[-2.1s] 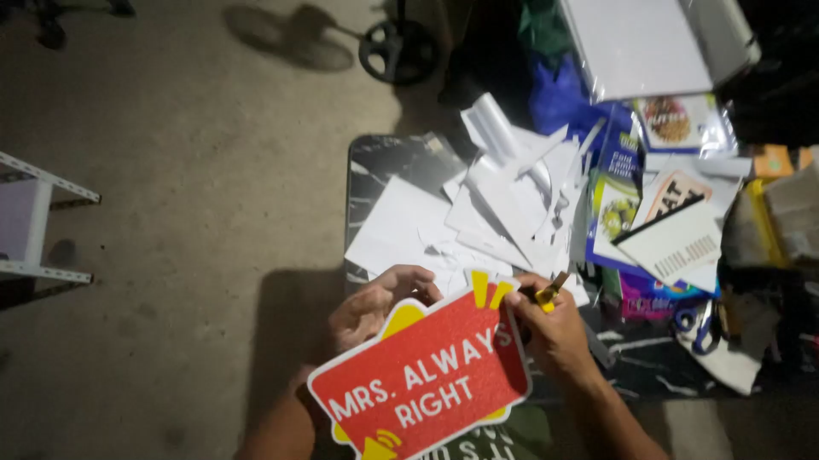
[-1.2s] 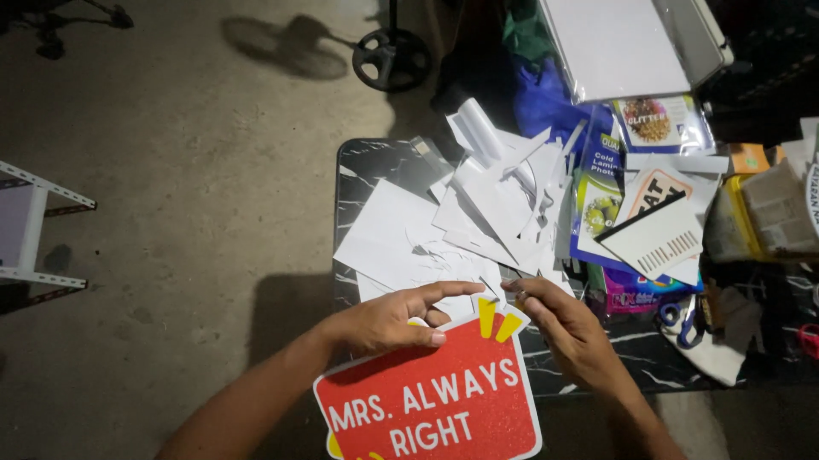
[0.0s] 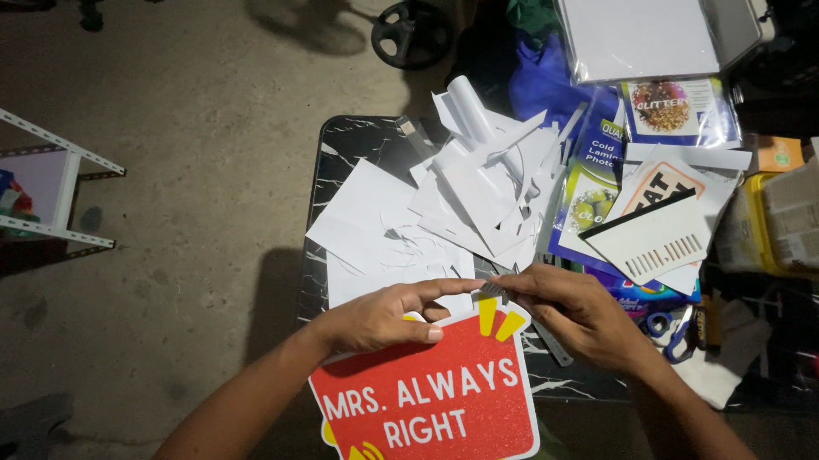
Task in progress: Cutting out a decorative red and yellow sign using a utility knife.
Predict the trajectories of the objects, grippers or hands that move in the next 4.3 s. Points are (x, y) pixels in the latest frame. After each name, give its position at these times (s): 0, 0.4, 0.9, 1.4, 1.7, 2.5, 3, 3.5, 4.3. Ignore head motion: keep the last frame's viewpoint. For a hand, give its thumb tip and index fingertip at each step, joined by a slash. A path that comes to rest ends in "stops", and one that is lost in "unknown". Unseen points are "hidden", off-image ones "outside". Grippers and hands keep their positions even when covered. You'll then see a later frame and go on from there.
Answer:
red and yellow "Mrs. Always Right" sign: (425, 394) (427, 395) (426, 394) (424, 394) (424, 392) (422, 395) (422, 396) (414, 374) (434, 353)
yellow and black utility knife: (496, 291) (497, 291) (495, 290) (496, 293) (495, 293) (495, 307) (495, 310) (563, 261) (519, 282)
left hand: (441, 330)/(472, 282) (443, 333)/(476, 282) (439, 334)/(471, 281) (438, 334)/(473, 285) (438, 334)/(471, 284) (437, 339)/(475, 292) (436, 342)/(478, 294) (412, 309)/(436, 258) (433, 309)/(446, 263)
right hand: (525, 305)/(497, 279) (524, 303)/(498, 280) (520, 303)/(493, 280) (522, 304)/(494, 283) (524, 305)/(494, 284) (530, 310)/(497, 295) (528, 309)/(497, 293) (556, 256)/(549, 217) (509, 302)/(509, 249)

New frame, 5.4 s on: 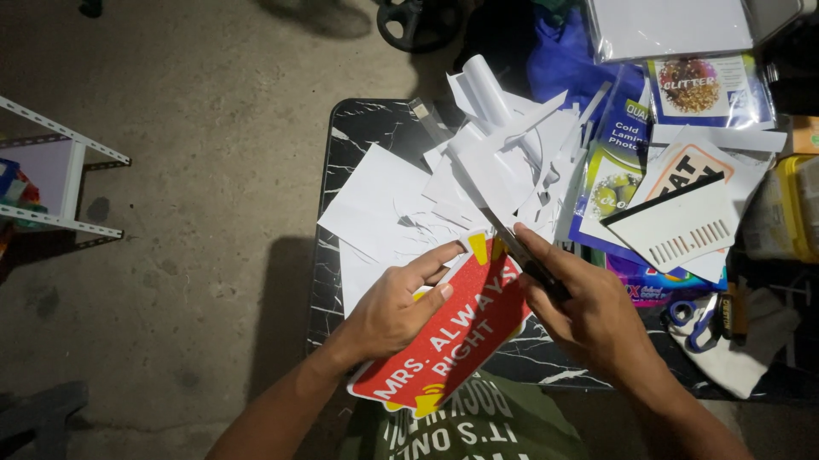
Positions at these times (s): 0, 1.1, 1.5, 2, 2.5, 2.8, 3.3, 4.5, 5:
red and yellow "Mrs. Always Right" sign: (444, 328) (443, 328) (442, 328) (444, 328) (443, 310) (473, 301) (538, 332) (543, 339) (545, 341)
yellow and black utility knife: (531, 264) (532, 265) (529, 266) (527, 266) (543, 265) (540, 286) (598, 353) (513, 404) (513, 408)
left hand: (445, 287)/(462, 243) (447, 287)/(463, 245) (448, 286)/(463, 244) (447, 286)/(465, 242) (426, 273)/(428, 230) (437, 278)/(433, 240) (491, 345)/(473, 289) (502, 425)/(491, 358) (504, 425)/(499, 383)
right hand: (527, 286)/(519, 227) (533, 288)/(519, 231) (531, 291)/(514, 234) (527, 292)/(514, 236) (542, 296)/(555, 232) (543, 315)/(531, 283) (571, 378)/(569, 328) (492, 407)/(511, 374) (491, 409)/(511, 378)

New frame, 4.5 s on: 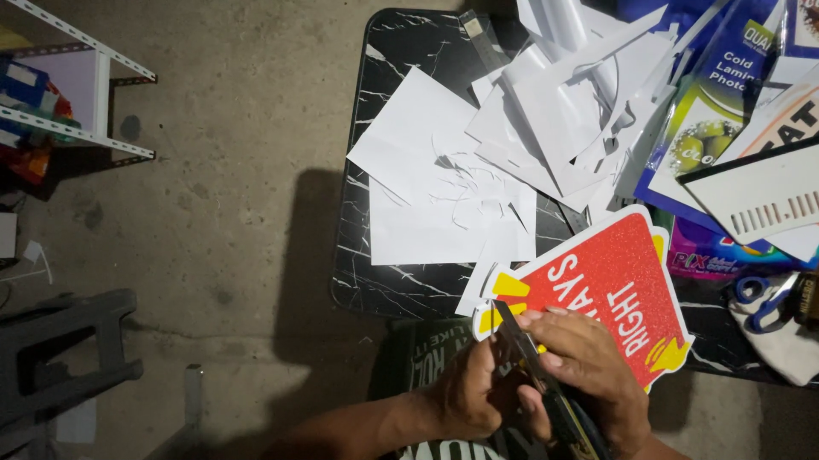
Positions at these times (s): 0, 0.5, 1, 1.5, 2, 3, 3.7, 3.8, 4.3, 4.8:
left hand: (530, 395)/(526, 323) (531, 395)/(532, 350) (529, 399)/(516, 327) (527, 399)/(519, 331) (525, 405)/(523, 346) (522, 407)/(521, 358) (527, 406)/(529, 347) (528, 405)/(529, 347) (530, 412)/(525, 333) (528, 412)/(525, 344)
right hand: (522, 382)/(551, 356) (520, 385)/(550, 361) (518, 388)/(534, 361) (514, 386)/(540, 365) (515, 390)/(541, 366) (516, 395)/(538, 369) (525, 396)/(549, 371) (524, 397)/(548, 373) (518, 396)/(542, 374) (515, 393)/(538, 369)

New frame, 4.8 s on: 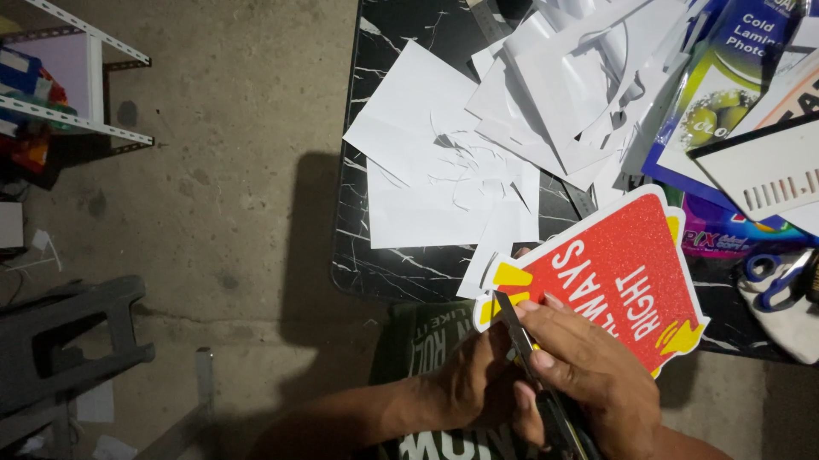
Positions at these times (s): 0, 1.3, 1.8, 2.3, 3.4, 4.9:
red and yellow "Mrs. Always Right" sign: (601, 291) (603, 296) (603, 294) (602, 292) (582, 306) (591, 302)
yellow and black utility knife: (540, 381) (551, 382) (545, 381) (554, 380) (687, 250) (685, 259)
left hand: (531, 394)/(528, 326) (533, 383)/(538, 332) (531, 389)/(532, 347) (533, 384)/(542, 343) (526, 321)/(538, 297) (468, 264)/(464, 266)
right hand: (516, 376)/(539, 352) (525, 375)/(553, 350) (521, 374)/(541, 351) (534, 372)/(554, 345) (632, 229)/(682, 198) (640, 242)/(680, 216)

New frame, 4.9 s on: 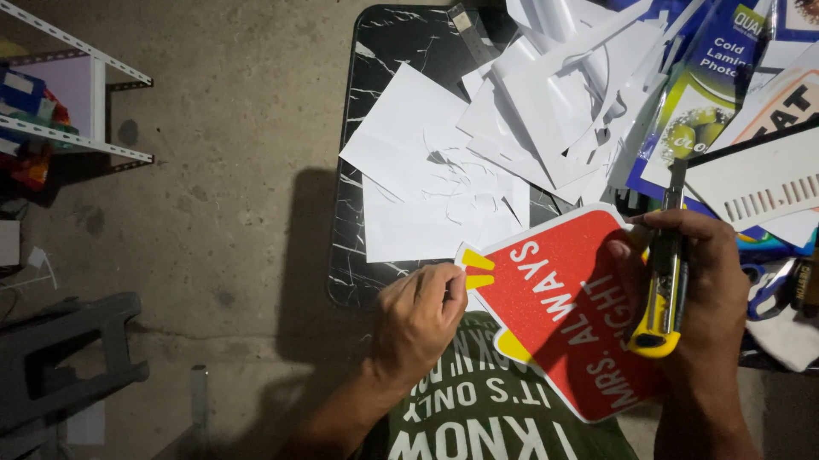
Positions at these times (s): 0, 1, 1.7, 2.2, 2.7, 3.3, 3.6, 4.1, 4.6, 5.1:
red and yellow "Mrs. Always Right" sign: (578, 310) (550, 317) (566, 306) (540, 275) (529, 298) (534, 304) (535, 304) (533, 303) (531, 307) (531, 291)
yellow and black utility knife: (664, 268) (638, 285) (662, 274) (700, 248) (672, 280) (688, 252) (690, 251) (698, 258) (694, 273) (737, 306)
left hand: (461, 275)/(457, 277) (460, 198)/(469, 185) (477, 194)/(485, 159) (486, 260)/(504, 246) (497, 288)/(512, 284) (505, 294)/(510, 294) (502, 295)/(503, 297) (503, 294)/(504, 296) (507, 295)/(508, 297) (506, 288)/(502, 286)
right hand: (622, 252)/(657, 228) (624, 257)/(619, 236) (610, 255)/(649, 221) (662, 216)/(692, 199) (608, 261)/(646, 214) (617, 231)/(630, 193) (623, 225)/(632, 194) (633, 264)/(629, 202) (612, 238)/(622, 207) (668, 290)/(738, 221)

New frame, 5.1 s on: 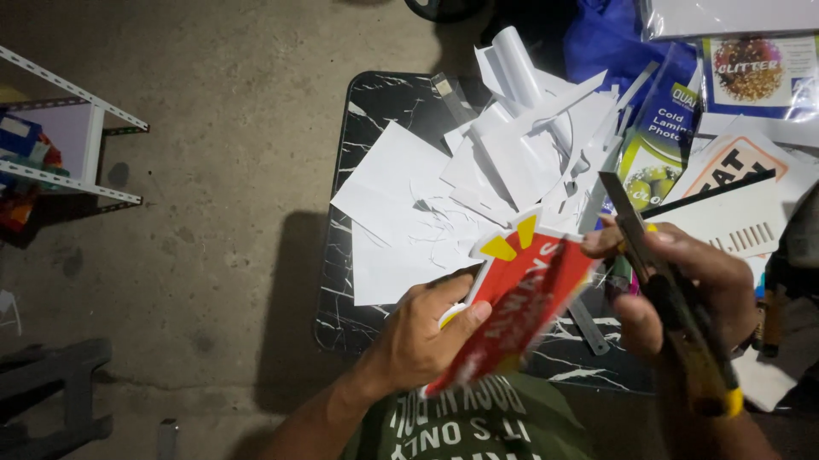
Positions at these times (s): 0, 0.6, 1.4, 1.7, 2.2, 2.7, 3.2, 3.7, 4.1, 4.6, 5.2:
red and yellow "Mrs. Always Right" sign: (509, 307) (461, 301) (482, 311) (486, 311) (495, 312) (498, 320) (500, 325) (501, 328) (498, 328) (496, 328) (487, 316)
yellow and black utility knife: (674, 304) (575, 279) (583, 348) (589, 351) (602, 370) (544, 320) (534, 315) (532, 314) (532, 311) (595, 359) (668, 356)
left hand: (487, 304)/(483, 304) (442, 288)/(455, 278) (466, 314)/(473, 310) (469, 320)/(477, 309) (470, 325)/(477, 322) (462, 340)/(470, 339) (467, 344)/(478, 332) (471, 346)/(481, 334) (470, 345)/(480, 339) (467, 336)/(483, 326) (458, 318)/(471, 316)
right hand: (621, 295)/(667, 235) (565, 263)/(562, 244) (548, 311)/(552, 274) (539, 316)/(549, 276) (556, 291)/(547, 273) (557, 360)/(547, 323) (576, 374)/(544, 319) (585, 385)/(541, 324) (591, 380)/(540, 318) (587, 357)/(552, 317) (601, 337)/(626, 288)

